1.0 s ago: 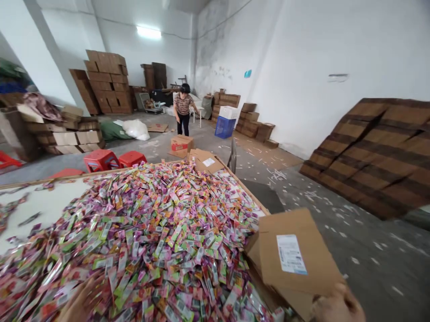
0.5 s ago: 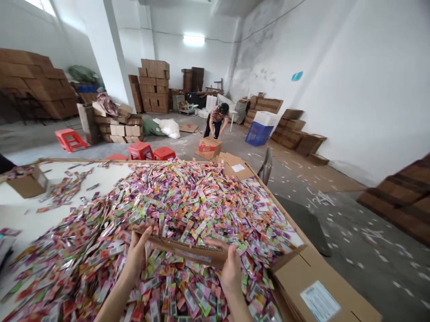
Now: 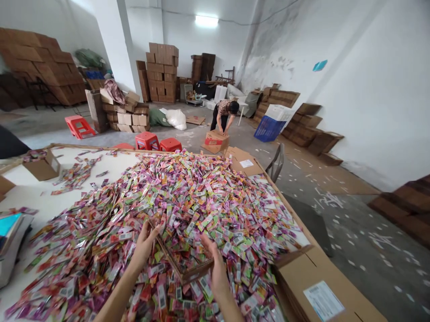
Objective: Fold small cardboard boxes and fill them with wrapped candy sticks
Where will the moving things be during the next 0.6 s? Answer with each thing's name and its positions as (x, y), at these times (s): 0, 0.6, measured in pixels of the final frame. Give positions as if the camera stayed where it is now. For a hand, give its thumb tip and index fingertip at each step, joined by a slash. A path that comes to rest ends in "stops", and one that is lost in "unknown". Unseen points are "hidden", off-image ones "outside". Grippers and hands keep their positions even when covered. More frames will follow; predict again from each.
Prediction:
small brown cardboard box with white label: (185, 259) (194, 271)
left hand: (160, 225)/(158, 220) (168, 249)/(169, 229)
right hand: (215, 242)/(201, 233) (217, 283)/(223, 294)

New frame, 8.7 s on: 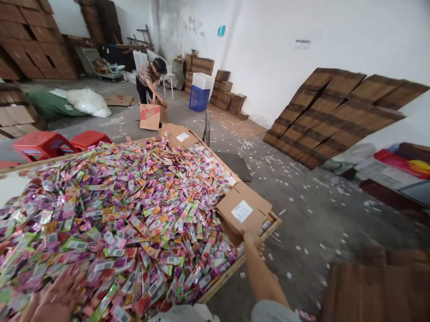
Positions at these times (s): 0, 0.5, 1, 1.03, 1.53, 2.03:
small brown cardboard box with white label: (245, 209) (247, 211) (250, 213) (249, 212) (137, 259) (133, 267)

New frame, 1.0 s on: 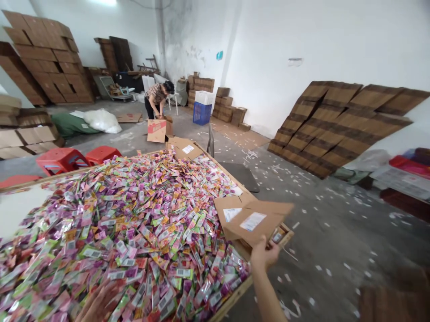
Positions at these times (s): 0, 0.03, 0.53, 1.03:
small brown cardboard box with white label: (259, 221) (258, 219) (153, 260) (148, 272)
left hand: (104, 284)/(110, 278) (107, 281)/(111, 275) (99, 249)/(104, 245) (118, 273)/(116, 255)
right hand: (265, 235)/(266, 238) (265, 233)/(266, 235) (187, 234)/(183, 237) unknown

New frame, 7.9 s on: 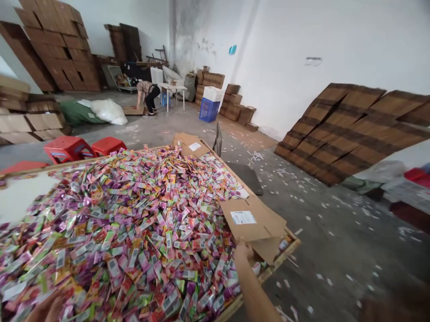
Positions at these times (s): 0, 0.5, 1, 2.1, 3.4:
small brown cardboard box with white label: hidden (142, 237) (103, 282) (131, 301) (123, 281)

